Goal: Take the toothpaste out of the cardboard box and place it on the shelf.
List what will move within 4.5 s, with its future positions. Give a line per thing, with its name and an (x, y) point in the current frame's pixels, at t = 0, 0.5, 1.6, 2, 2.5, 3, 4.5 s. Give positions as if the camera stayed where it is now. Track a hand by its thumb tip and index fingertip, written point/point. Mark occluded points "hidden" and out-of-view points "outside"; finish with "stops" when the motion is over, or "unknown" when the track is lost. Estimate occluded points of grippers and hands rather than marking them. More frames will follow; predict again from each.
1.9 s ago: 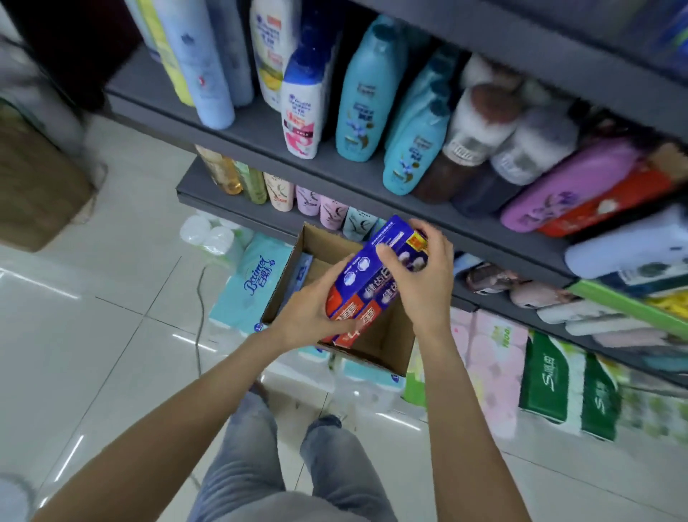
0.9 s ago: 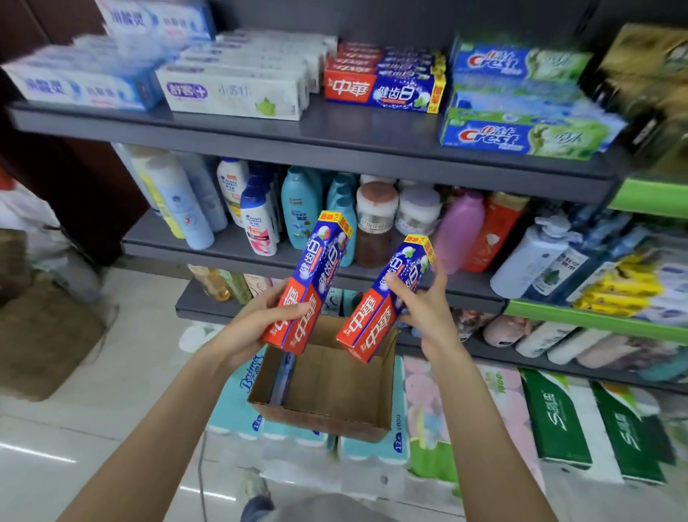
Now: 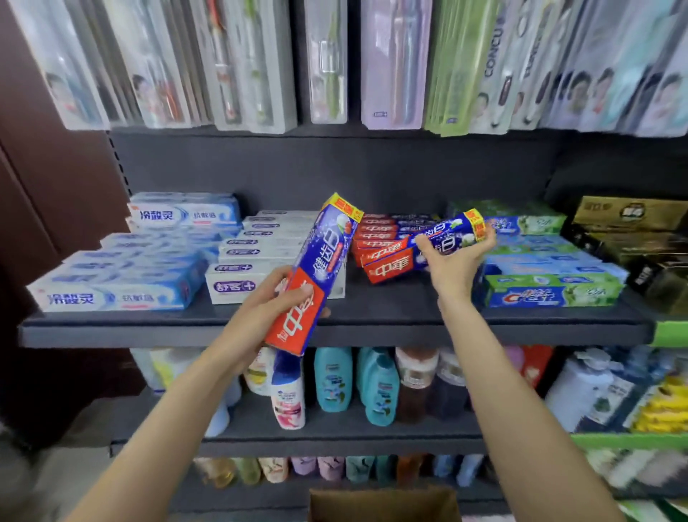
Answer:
red and blue toothpaste boxes: (315, 274) (346, 269) (425, 273) (428, 282) stops
red and blue toothpaste boxes: (424, 246) (403, 261) stops
light blue Crest toothpaste box: outside outside outside outside outside outside (394, 411)
left hand: (313, 291)/(314, 275) (333, 262)/(355, 267) (440, 288)/(438, 277) (352, 480)/(350, 468) outside outside (347, 352)/(354, 353)
right hand: (415, 236)/(480, 228) (412, 275)/(411, 247) (474, 293)/(462, 285) (417, 494)/(405, 495) outside outside (377, 405)/(373, 358)

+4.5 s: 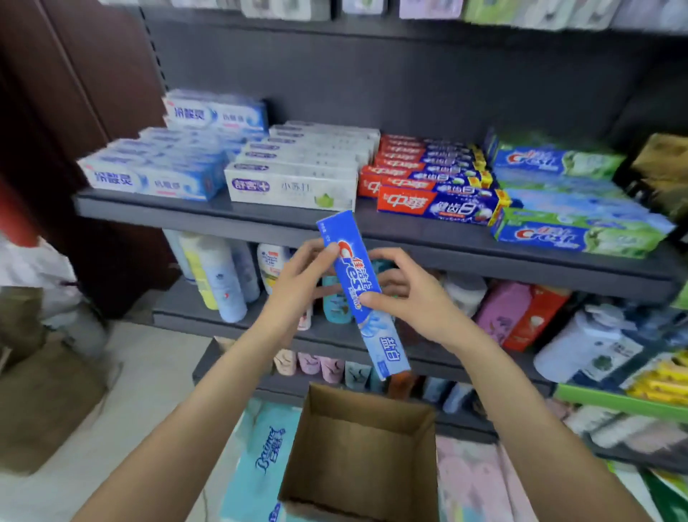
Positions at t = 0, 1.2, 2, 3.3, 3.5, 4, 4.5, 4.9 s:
red and blue toothpaste boxes: (441, 203) (437, 200) (428, 196) (387, 202) stops
light blue Crest toothpaste box: (363, 295) (528, 145) (565, 162) stops
left hand: (338, 249)/(344, 251) (440, 182)/(438, 143) (486, 182)/(473, 174) outside outside outside outside/(672, 172) outside/(644, 158)
right hand: (359, 299)/(363, 260) (523, 155)/(516, 126) (571, 207)/(563, 197) outside outside outside outside outside

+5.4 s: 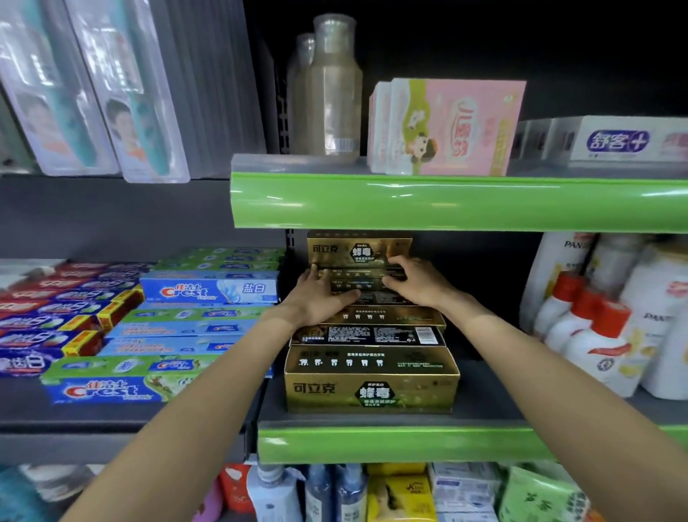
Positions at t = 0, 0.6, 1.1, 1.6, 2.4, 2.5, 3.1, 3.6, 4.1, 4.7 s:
left hand: (360, 292)/(335, 267) (356, 287)/(324, 254) (355, 287)/(320, 262) (360, 288)/(331, 265) (351, 328)/(322, 287) (351, 328)/(320, 286) (335, 301)/(319, 278) (333, 386)/(307, 315) (336, 397)/(309, 318) (92, 404)/(136, 345)
right hand: (381, 277)/(387, 258) (371, 277)/(383, 262) (373, 278)/(385, 260) (370, 279)/(383, 262) (383, 317)/(394, 287) (382, 317)/(393, 287) (409, 319)/(416, 281) (408, 379)/(410, 327) (410, 380)/(394, 334) (183, 355)/(224, 311)

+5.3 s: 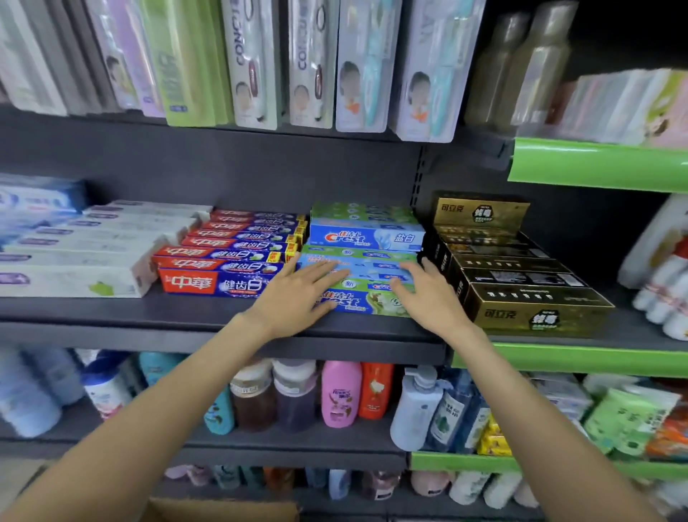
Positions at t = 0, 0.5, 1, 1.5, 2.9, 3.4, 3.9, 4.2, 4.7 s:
left hand: (338, 296)/(348, 262) (355, 274)/(348, 232) (349, 238)/(327, 192) (345, 241)/(331, 203) (304, 257)/(307, 252) (355, 282)/(319, 243) (356, 304)/(317, 245) (356, 302)/(320, 244) (366, 304)/(332, 251)
right hand: (393, 276)/(400, 258) (399, 253)/(411, 225) (366, 242)/(390, 203) (375, 203)/(389, 199) (385, 266)/(400, 246) (381, 265)/(400, 250) (380, 264)/(398, 248) (382, 264)/(399, 248) (383, 298)/(412, 257)

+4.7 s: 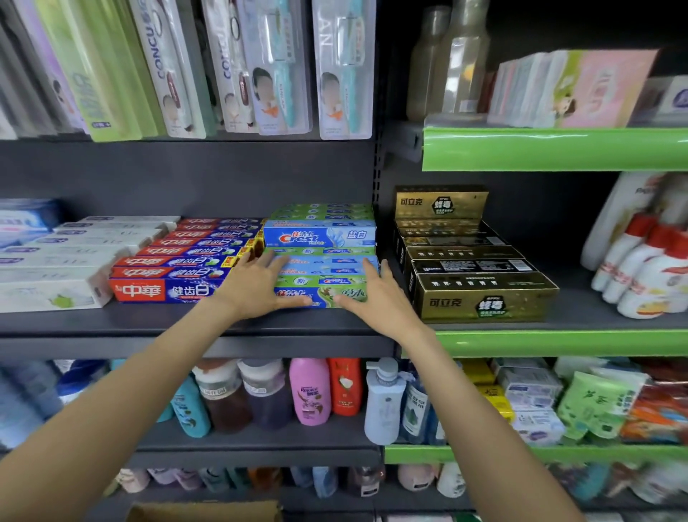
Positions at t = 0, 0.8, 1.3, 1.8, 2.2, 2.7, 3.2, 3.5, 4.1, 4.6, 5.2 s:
red and blue toothpaste boxes: (167, 285) (167, 285) (167, 285) (171, 283) (172, 287) (181, 285) (177, 286) stops
red and blue toothpaste boxes: (172, 262) (172, 262) (172, 262) (172, 262) (172, 262) (172, 262) (172, 262) (172, 262) (185, 260) stops
left hand: (314, 301)/(289, 252) (311, 308)/(290, 253) (154, 299)/(164, 258) (176, 291)/(187, 247) (159, 293)/(184, 247) (176, 288)/(176, 240) (174, 288)/(181, 241) (177, 289)/(180, 238) (177, 290)/(182, 240) (170, 239)/(177, 229) (180, 250)/(178, 230)
right hand: (332, 294)/(364, 253) (330, 298)/(349, 252) (210, 305)/(221, 270) (215, 283)/(222, 254) (200, 232)/(223, 220) (210, 232)/(242, 223) (206, 230)/(232, 220) (206, 230)/(231, 219) (209, 289)/(229, 246) (204, 232)/(220, 219) (224, 225)/(249, 215)

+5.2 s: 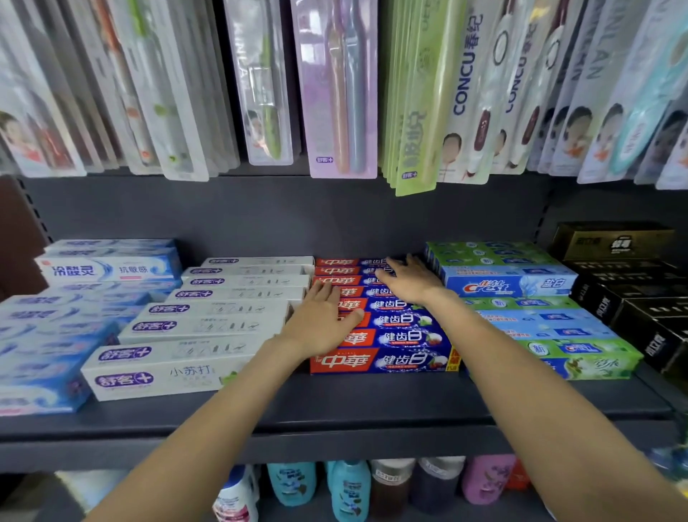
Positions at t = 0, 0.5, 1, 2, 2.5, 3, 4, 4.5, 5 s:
left hand: (365, 307)/(341, 278) (367, 309)/(341, 278) (306, 307)/(303, 295) (207, 375)/(222, 305) (215, 376)/(228, 304) (185, 281)/(190, 252) (220, 286)/(214, 263) (221, 286)/(214, 263) (195, 284)/(202, 260)
right hand: (376, 269)/(390, 255) (376, 269)/(387, 257) (354, 297)/(348, 282) (263, 266)/(282, 266) (262, 272)/(275, 260) (270, 278)/(283, 267) (251, 280)/(281, 267) (248, 280)/(275, 271) (283, 281)/(300, 253)

